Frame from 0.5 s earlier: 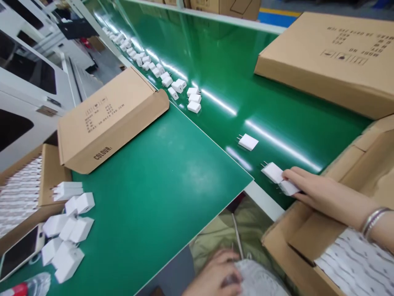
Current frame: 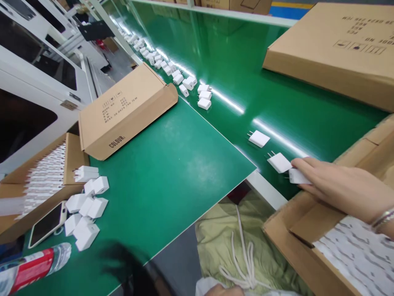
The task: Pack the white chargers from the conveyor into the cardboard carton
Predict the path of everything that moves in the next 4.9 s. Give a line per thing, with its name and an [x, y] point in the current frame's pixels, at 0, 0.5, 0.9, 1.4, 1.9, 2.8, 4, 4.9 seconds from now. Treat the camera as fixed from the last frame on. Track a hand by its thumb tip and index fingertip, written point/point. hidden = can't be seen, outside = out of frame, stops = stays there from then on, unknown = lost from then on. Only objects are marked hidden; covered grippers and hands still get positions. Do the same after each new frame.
open cardboard carton: [351, 230] [351, 230] [351, 230] [351, 230] [351, 230] outside [370, 168] [370, 168]
white charger: [259, 139] [259, 139] [276, 147] outside outside hidden hidden hidden
pair of white chargers: [204, 99] [204, 99] [204, 99] [204, 99] [204, 99] [204, 99] [204, 99] [253, 125]
right hand: [297, 181]/[300, 178] [280, 171]/[285, 163] [373, 184]/[359, 167] outside outside outside unknown

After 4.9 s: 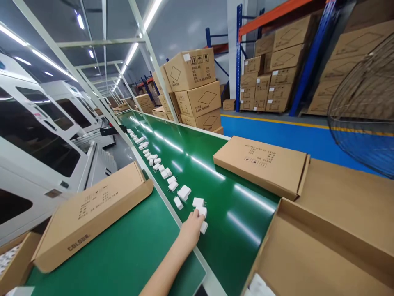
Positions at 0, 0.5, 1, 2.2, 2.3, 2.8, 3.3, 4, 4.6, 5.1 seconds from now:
pair of white chargers: [203, 220] [210, 217] [214, 225] [198, 225] [200, 226] outside outside outside hidden hidden
pair of white chargers: [198, 202] [198, 202] [195, 202] [192, 200] [197, 197] outside outside outside outside hidden
left hand: [196, 228]/[204, 220] [201, 221]/[205, 211] [203, 235]/[206, 220] [187, 235]/[188, 227] [186, 237]/[191, 225] outside/[253, 291] outside outside outside [199, 241]/[206, 234]

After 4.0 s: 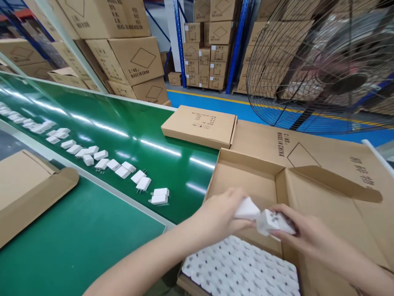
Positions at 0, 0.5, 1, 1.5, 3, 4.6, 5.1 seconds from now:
pair of white chargers: [275, 223] [258, 235] hidden hidden hidden hidden hidden
pair of white chargers: [160, 196] [160, 196] [160, 196] [181, 204] [169, 220] [259, 217] [243, 209]
white charger: [143, 183] [143, 183] [143, 183] [143, 183] [175, 189] [273, 226] hidden
left hand: [253, 226]/[245, 205] [250, 229]/[239, 229] [152, 208]/[160, 200] [165, 213]/[171, 196] [131, 236]/[124, 216] [274, 230]/[262, 218] [264, 210]/[252, 211]
right hand: [271, 229]/[266, 216] [262, 237]/[248, 229] [249, 218]/[241, 208] [258, 225]/[247, 218] [163, 193]/[157, 193] [282, 233]/[280, 227] [272, 226]/[266, 217]

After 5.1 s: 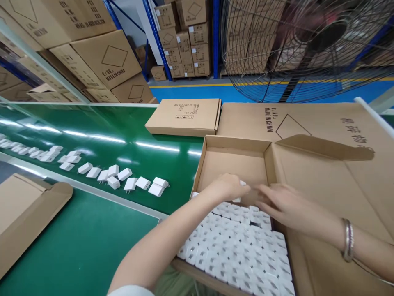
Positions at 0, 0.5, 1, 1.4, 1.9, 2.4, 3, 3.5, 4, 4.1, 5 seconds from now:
pair of white chargers: [240, 191] [228, 196] hidden hidden hidden hidden hidden hidden hidden hidden hidden
pair of white chargers: [158, 187] [158, 187] [158, 187] [158, 187] [159, 194] [155, 201] [157, 192] [177, 196] [181, 198] [183, 196] [213, 191]
pair of white chargers: [137, 183] [137, 183] [137, 183] [137, 183] [146, 191] [129, 194] [149, 191] [143, 206] [145, 215] [150, 211] hidden
left hand: [248, 188]/[240, 191] [220, 185]/[228, 187] [221, 191]/[225, 194] [218, 192]/[208, 198] [147, 191]/[159, 184] [131, 190]/[131, 187] [161, 194]/[153, 192] [179, 217]/[178, 196] [184, 223]/[182, 202] [183, 225]/[183, 200] [213, 183]/[209, 190]

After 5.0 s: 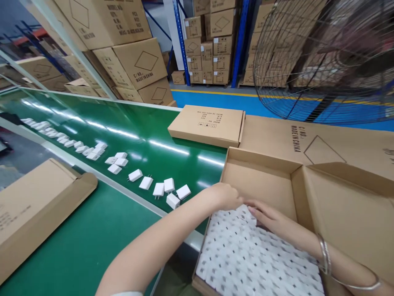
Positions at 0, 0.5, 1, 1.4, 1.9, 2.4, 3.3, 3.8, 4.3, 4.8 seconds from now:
pair of white chargers: [177, 188] [177, 188] [169, 191] [175, 191] [231, 198] [242, 226] [308, 217] hidden hidden hidden
pair of white chargers: [166, 195] [175, 204] [154, 193] [168, 195] [174, 194] [203, 216] [277, 214] hidden hidden hidden
white charger: [146, 183] [146, 183] [146, 183] [146, 183] [146, 183] [146, 183] [146, 183] [146, 183] [188, 198] [206, 233]
left hand: [240, 199]/[235, 206] [170, 207]/[181, 203] [156, 191]/[153, 183] [171, 200]/[167, 193] [184, 198]/[171, 196] [207, 221]/[211, 204] [276, 232]/[276, 209] [257, 205]/[256, 204] [189, 205]/[187, 197] [223, 235]/[225, 210]
right hand: [249, 209]/[240, 204] [220, 188]/[217, 183] [181, 193]/[178, 196] [183, 192]/[180, 190] [248, 190]/[239, 190] [254, 211]/[236, 211] [304, 226]/[304, 207] [282, 225]/[283, 232] [272, 220]/[267, 212] [226, 207]/[212, 209]

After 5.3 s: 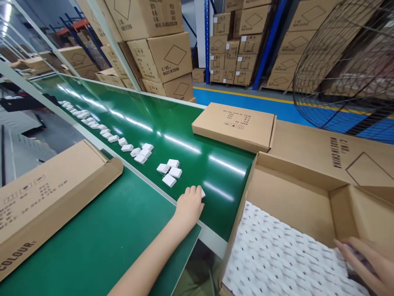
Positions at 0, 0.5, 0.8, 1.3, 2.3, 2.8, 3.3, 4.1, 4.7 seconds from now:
white charger: [201, 193] [184, 188] [182, 187] [186, 187] [212, 201] hidden hidden hidden hidden
white charger: [169, 180] [170, 183] [170, 185] [174, 189] [221, 203] hidden hidden hidden hidden
white charger: [175, 172] [175, 172] [173, 176] [198, 183] [266, 242] [297, 199] hidden hidden hidden
pair of white chargers: hidden hidden [183, 176] [183, 176] [183, 176] [183, 176] [183, 176] [200, 173] [178, 159]
white charger: hidden hidden hidden hidden [156, 170] [156, 170] [156, 170] [167, 166] [169, 174]
left hand: [199, 202]/[200, 190] [172, 191]/[182, 184] [167, 189]/[178, 183] [178, 193]/[185, 187] [227, 215]/[217, 196] [274, 204]/[275, 199] [277, 198]/[276, 202] [170, 177]/[178, 173] [176, 176]/[179, 171]

